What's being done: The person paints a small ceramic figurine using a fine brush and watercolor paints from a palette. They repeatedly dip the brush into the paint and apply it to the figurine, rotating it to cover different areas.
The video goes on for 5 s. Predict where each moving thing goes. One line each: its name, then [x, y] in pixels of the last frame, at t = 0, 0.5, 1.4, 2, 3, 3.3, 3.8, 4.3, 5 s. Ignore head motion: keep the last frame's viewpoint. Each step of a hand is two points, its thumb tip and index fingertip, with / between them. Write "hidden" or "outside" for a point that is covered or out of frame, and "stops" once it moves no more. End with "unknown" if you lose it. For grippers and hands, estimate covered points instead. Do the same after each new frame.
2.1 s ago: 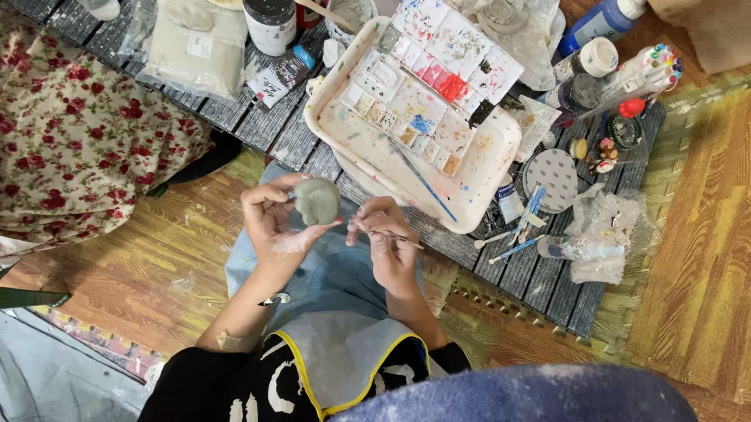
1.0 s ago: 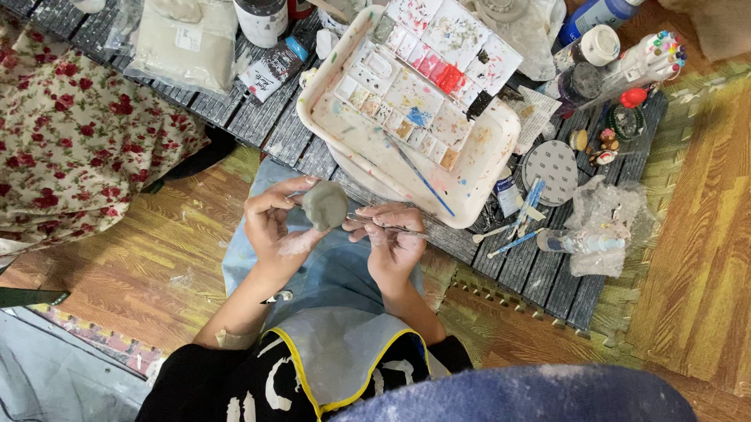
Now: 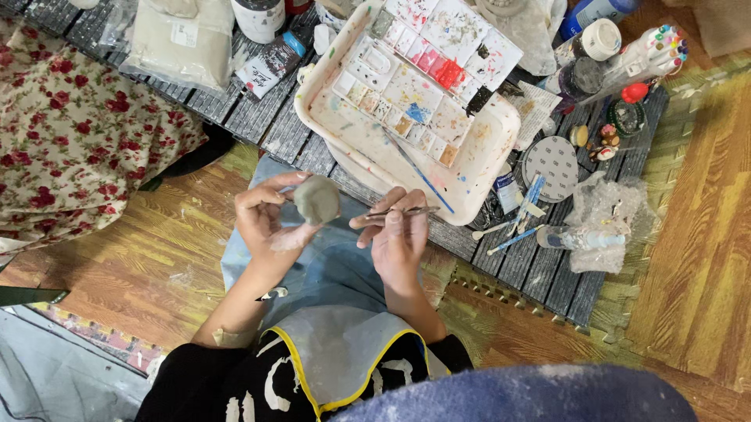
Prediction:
gray clay figurine: [317, 199] [304, 194] [293, 186] [287, 184] [288, 181] [301, 181] [313, 188] [314, 187] [323, 184]
thin metal sculpting tool: [401, 212] [473, 225] hidden hidden hidden hidden hidden hidden hidden
long blue paintbrush: [418, 171] [418, 171] [414, 165] [480, 84] [422, 37] [430, 180] [409, 195] [416, 200] [425, 189]
left hand: [326, 220]/[278, 197] [318, 218]/[266, 191] [314, 206]/[255, 181] [309, 205]/[248, 179] [307, 202]/[251, 178] [322, 206]/[270, 177] [333, 213]/[286, 181] [335, 212]/[286, 180] [339, 210]/[296, 177]
right hand: [395, 210]/[395, 207] [457, 218]/[465, 213] [433, 185]/[439, 183] [473, 83]/[471, 82] [428, 31]/[423, 33] [455, 168]/[441, 164] [449, 190]/[436, 188] [456, 192]/[441, 191] [461, 185]/[445, 183]

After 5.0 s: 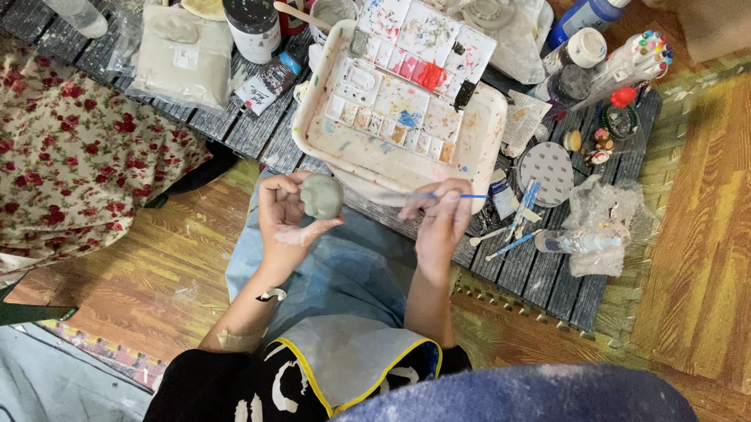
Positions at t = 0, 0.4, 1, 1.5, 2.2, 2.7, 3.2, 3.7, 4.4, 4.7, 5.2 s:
long blue paintbrush: [417, 196] [425, 192] [419, 220] [419, 206] [431, 225] [432, 211] [435, 218] [417, 191] [413, 203] [407, 219] [429, 205]
right hand: [457, 192]/[441, 191] [465, 197]/[451, 195] [457, 223]/[442, 216] [458, 209]/[444, 203] [461, 224]/[443, 219] [463, 224]/[447, 215] [464, 223]/[447, 215] [455, 194]/[438, 193] [452, 197]/[433, 200] [454, 211]/[435, 211] [473, 209]/[454, 205]

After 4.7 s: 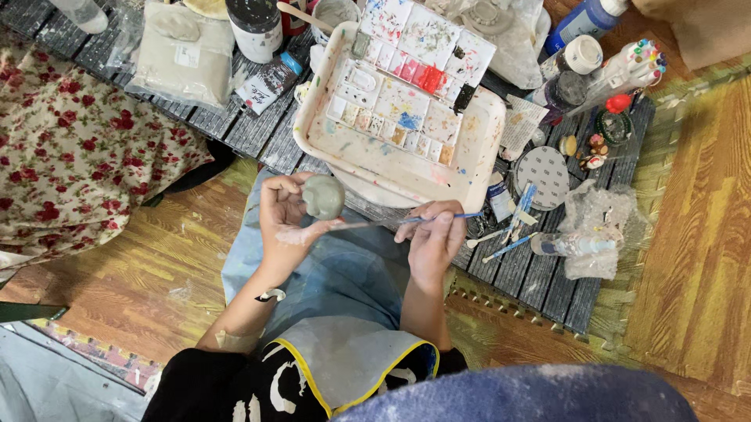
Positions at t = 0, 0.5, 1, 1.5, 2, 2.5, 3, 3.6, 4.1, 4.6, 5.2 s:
gray clay figurine: [323, 196] [324, 199] [322, 201] [319, 199] [287, 175] [293, 153] [303, 139] [305, 140] [298, 128] [294, 135] [294, 134]
long blue paintbrush: [405, 220] [427, 207] [431, 227] [412, 218] [456, 193] [487, 175] [415, 162] [400, 133] [398, 132] [350, 115] [351, 115]
white folding watercolor palette: [407, 81] [407, 81] [407, 81] [407, 81] [407, 81] [407, 81] [407, 81] [404, 71] [400, 69] stops
left hand: [339, 221]/[298, 190] [340, 223]/[297, 191] [339, 223]/[295, 192] [334, 229]/[301, 189] [306, 201]/[261, 171] [307, 182]/[266, 149] [314, 166]/[275, 133] [312, 167]/[275, 134] [301, 155]/[268, 118] [298, 161]/[268, 127] [299, 158]/[270, 126]
right hand: [451, 213]/[432, 213] [470, 211]/[451, 207] [466, 227]/[446, 220] [451, 226]/[432, 219] [491, 206]/[477, 196] [466, 185]/[477, 186] [399, 189]/[410, 179] [374, 173]/[392, 156] [378, 169]/[389, 150] [345, 147]/[339, 131] [344, 149]/[336, 120]

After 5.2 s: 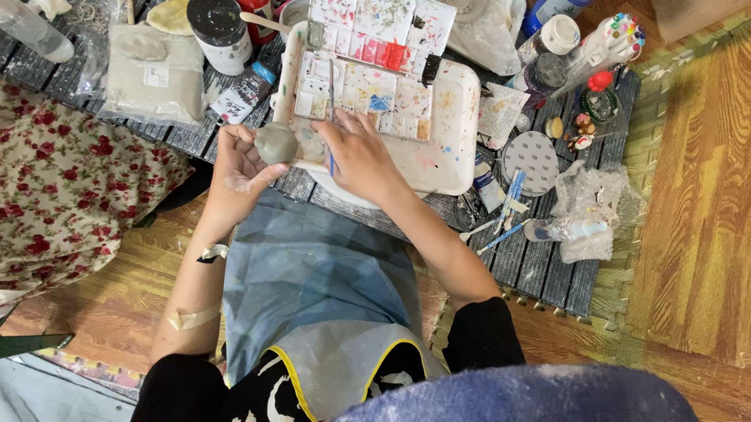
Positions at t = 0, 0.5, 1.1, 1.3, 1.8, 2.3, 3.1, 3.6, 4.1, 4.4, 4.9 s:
gray clay figurine: [276, 143] [245, 159] [266, 170] [271, 172] [280, 172] [274, 176] [296, 197] [294, 195] [284, 194] [296, 194] [290, 191]
long blue paintbrush: [332, 117] [348, 116] [318, 109] [309, 109] [304, 113] [472, 160] [574, 281] [528, 246] [548, 154] [715, 235] [649, 202]
left hand: [284, 167]/[251, 137] [256, 182]/[219, 154] [276, 192]/[243, 163] [281, 194]/[250, 165] [288, 195]/[259, 168] [281, 200]/[251, 173] [302, 224]/[274, 189] [298, 223]/[270, 189] [289, 221]/[261, 188] [298, 221]/[274, 184] [295, 218]/[266, 185]
right hand: [329, 152]/[318, 124] [351, 145]/[340, 129] [311, 136]/[314, 121] [316, 132]/[300, 114] [308, 135]/[297, 120] [432, 165]/[450, 162] [529, 264]/[537, 285] [514, 220]/[518, 231] [521, 143]/[524, 157] [651, 219]/[655, 239] [598, 201]/[607, 217]

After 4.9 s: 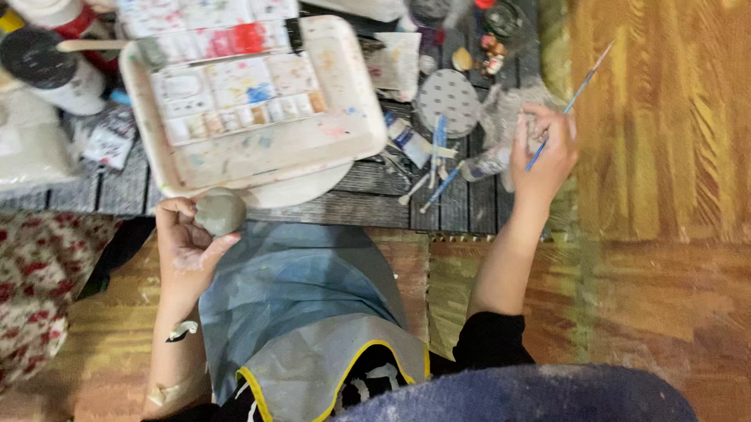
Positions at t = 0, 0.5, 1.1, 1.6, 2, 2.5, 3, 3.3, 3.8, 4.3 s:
gray clay figurine: [219, 211] [173, 233] [166, 234] [166, 230] [166, 228] [192, 220] [253, 214] [238, 214] stops
long blue paintbrush: [570, 105] [267, 123] [214, 152] [242, 154] [279, 163] [432, 149] [560, 99] [384, 124] [378, 106] [374, 117]
paint-stained white plastic tray: [252, 109] [252, 109] [267, 102] [268, 109] [267, 107] stops
white folding watercolor palette: [228, 60] [228, 60] [232, 61] [217, 73] [202, 82] [229, 60] [229, 60] [229, 60] [242, 55] [240, 56]
left hand: [235, 235]/[191, 213] [195, 252]/[145, 240] [192, 250]/[140, 242] [192, 249]/[140, 239] [191, 247]/[140, 238] [219, 244]/[162, 228] [269, 241]/[223, 214] [257, 241]/[210, 217] stops
right hand: [525, 120]/[538, 132] [273, 161]/[234, 128] [222, 197]/[217, 185] [236, 209]/[234, 192] [281, 215]/[268, 196] [392, 129]/[414, 126] [516, 104]/[533, 103] [373, 130]/[373, 120] [361, 130]/[366, 123] [361, 145]/[367, 135]

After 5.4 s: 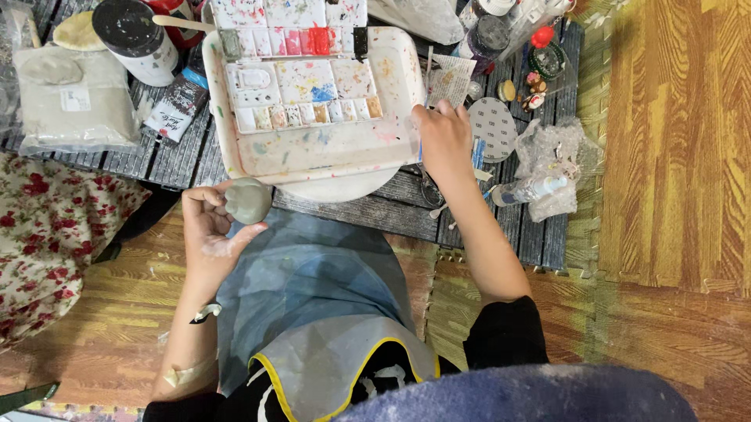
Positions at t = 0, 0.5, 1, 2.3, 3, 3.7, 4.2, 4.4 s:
gray clay figurine: [248, 200] [247, 200] [257, 203] [284, 181] [339, 193] [338, 116] [308, 120] [307, 128]
long blue paintbrush: [425, 105] [487, 157] [625, 152] hidden [616, 167] [486, 196] [431, 167] [436, 167]
left hand: [264, 227]/[219, 202] [263, 227]/[218, 201] [270, 231]/[228, 201] [293, 207]/[250, 179] [341, 219]/[305, 184] [334, 141]/[308, 106] [300, 141]/[282, 120] [293, 140]/[282, 129]
right hand: [421, 126]/[420, 124] [469, 145]/[471, 142] [594, 164]/[601, 167] [432, 46]/[425, 47] [574, 183]/[585, 176] [466, 197]/[468, 204] [399, 185]/[412, 189] [403, 185]/[417, 189]

